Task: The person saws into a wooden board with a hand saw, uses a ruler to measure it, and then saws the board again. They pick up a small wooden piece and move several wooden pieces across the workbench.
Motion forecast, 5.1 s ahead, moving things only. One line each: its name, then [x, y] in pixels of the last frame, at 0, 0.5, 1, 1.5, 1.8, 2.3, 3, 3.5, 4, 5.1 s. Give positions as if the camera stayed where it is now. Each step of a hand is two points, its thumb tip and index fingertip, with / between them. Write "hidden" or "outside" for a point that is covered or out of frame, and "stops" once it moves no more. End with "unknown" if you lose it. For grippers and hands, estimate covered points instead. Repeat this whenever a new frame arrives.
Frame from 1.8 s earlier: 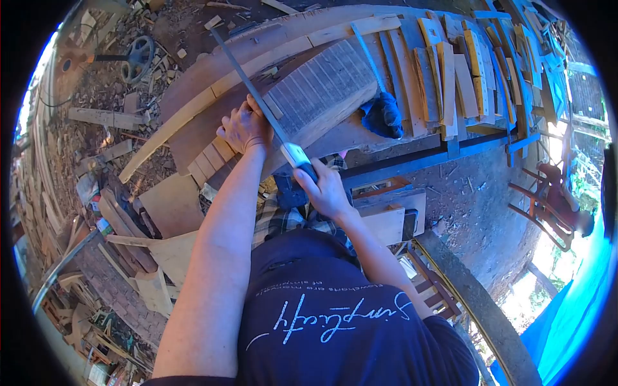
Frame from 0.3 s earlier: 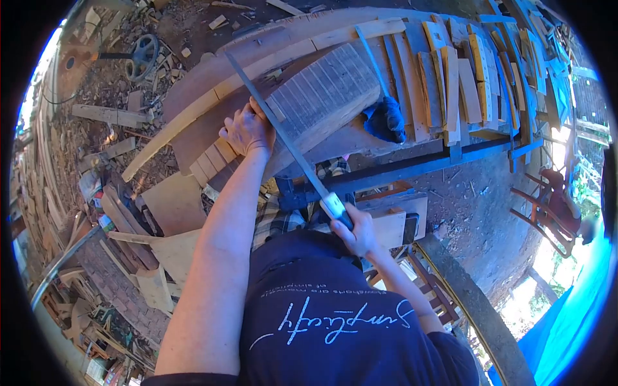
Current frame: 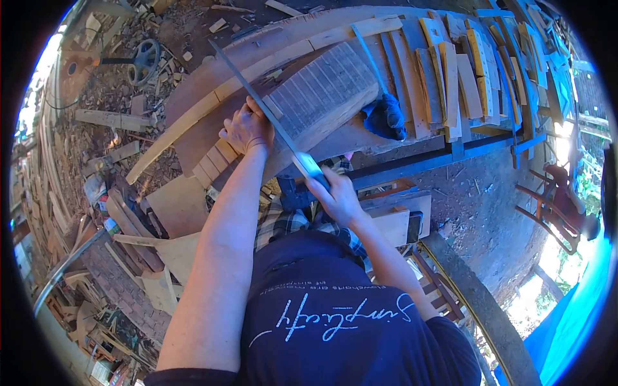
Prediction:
hand saw with black and white handle: [280, 130] [279, 129] [293, 152] [287, 135] [292, 145] [289, 138] [279, 122] [293, 143] [294, 144] [282, 141]
short wooden board with saw cuts: [235, 145] [234, 140] [234, 141] [233, 136] [234, 135] [233, 135] [233, 133] [233, 132] [232, 132] [232, 151]
left hand: [256, 99]/[254, 108] [262, 101]/[258, 108] [256, 97]/[257, 109] [255, 94]/[255, 104] [255, 92]/[255, 104] [255, 92]/[256, 106] [255, 91]/[255, 102] [257, 91]/[256, 102] [253, 89]/[254, 101] [244, 107]/[250, 116]
right hand: [311, 186]/[319, 182] [301, 180]/[314, 181] [323, 220]/[330, 207] [311, 187]/[318, 185] [321, 198]/[323, 194] [315, 188]/[319, 187] [309, 178]/[312, 178] [321, 194]/[321, 195] [327, 195]/[327, 192] [321, 195]/[333, 192]

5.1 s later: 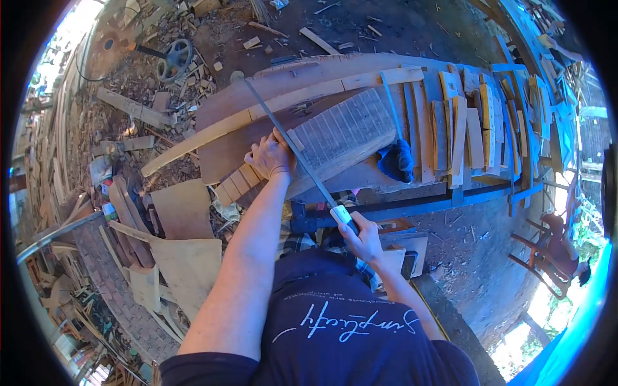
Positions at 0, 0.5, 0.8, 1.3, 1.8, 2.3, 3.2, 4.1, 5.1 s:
hand saw with black and white handle: [307, 168] [308, 168] [300, 156] [312, 171] [304, 160] [290, 141] [297, 149] [298, 156] [307, 174]
right hand: [335, 221]/[343, 220] [335, 214]/[341, 214] [326, 200]/[333, 202] [341, 217]/[345, 219] [327, 202]/[332, 203] [318, 187]/[324, 190] [313, 184]/[321, 191] [318, 189]/[324, 197] [317, 208]/[324, 210]

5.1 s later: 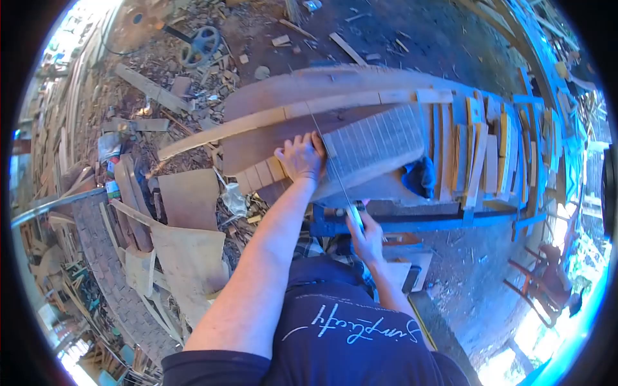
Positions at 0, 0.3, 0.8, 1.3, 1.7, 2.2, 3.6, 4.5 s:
hand saw with black and white handle: [339, 179] [336, 170] [339, 175] [327, 154] [325, 147] [323, 136] [326, 142] [342, 188]
right hand: [346, 214]/[350, 217] [351, 220]/[354, 222] [353, 217]/[354, 215] [343, 194]/[345, 199] [346, 193]/[349, 203] [345, 180]/[342, 196] [339, 185]/[342, 198] [355, 228]/[354, 227]

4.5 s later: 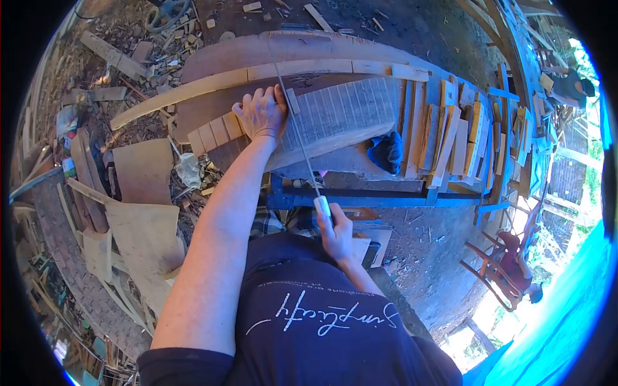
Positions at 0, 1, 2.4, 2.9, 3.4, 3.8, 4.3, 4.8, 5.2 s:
hand saw with black and white handle: [305, 156] [297, 111] [293, 100] [298, 100] [292, 102] [300, 131] [290, 107] [302, 140] [308, 153]
right hand: [319, 200]/[317, 199] [318, 161]/[313, 175] [311, 153]/[305, 164] [322, 148]/[307, 164] [308, 152]/[308, 166] [314, 180]/[315, 183] [306, 172]/[310, 171] [316, 196]/[323, 195] [327, 212]/[331, 209]

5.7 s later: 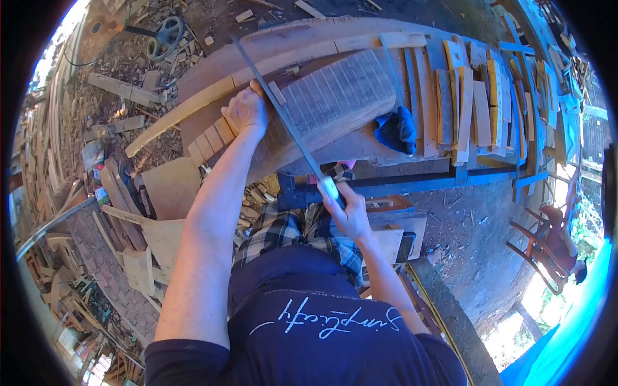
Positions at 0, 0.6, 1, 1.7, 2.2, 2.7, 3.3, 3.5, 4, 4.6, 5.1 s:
hand saw with black and white handle: [295, 137] [281, 113] [280, 110] [290, 139] [358, 106] [374, 189] [466, 126] [477, 107] [467, 79] [468, 90] [468, 90]
short wooden board with saw cuts: [235, 124] [233, 123] [231, 121] [237, 121] [229, 122] [247, 142] [296, 141] [300, 139] [295, 135] [286, 140] [286, 140]
left hand: [254, 86]/[255, 98] [254, 84]/[255, 98] [252, 80]/[255, 94] [254, 78]/[255, 96] [260, 76]/[256, 88] [302, 93]/[287, 90] [334, 106]/[319, 96] [328, 107]/[317, 96] [337, 109]/[319, 97] [263, 81]/[255, 85] [267, 85]/[251, 68]
right hand: [321, 188]/[326, 185] [308, 172]/[314, 166] [299, 162]/[309, 162] [309, 206]/[321, 195] [366, 176]/[356, 180] [380, 239]/[379, 232] [466, 190]/[470, 184] [481, 156]/[485, 157] [476, 137]/[485, 135] [461, 172]/[468, 168] [422, 225]/[423, 221]

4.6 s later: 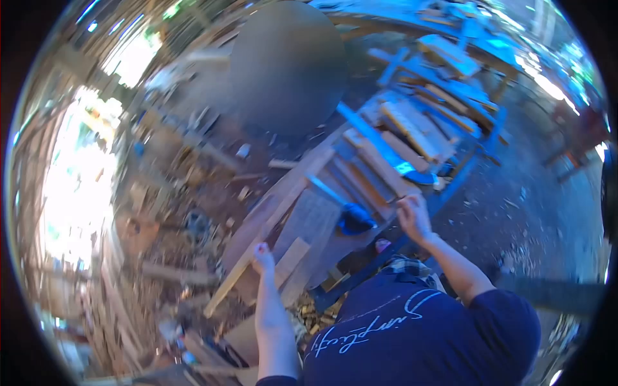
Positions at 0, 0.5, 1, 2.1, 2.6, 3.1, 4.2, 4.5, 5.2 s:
left hand: [265, 242]/[263, 246] [270, 243]/[256, 237] [266, 239]/[256, 235] [336, 261]/[333, 256] [347, 251]/[343, 245] [352, 251]/[351, 248] unknown
right hand: [400, 210]/[401, 204] [406, 264]/[406, 260] [411, 273]/[411, 271] [339, 256]/[341, 252] [342, 247]/[349, 249] [386, 239]/[391, 244] unknown

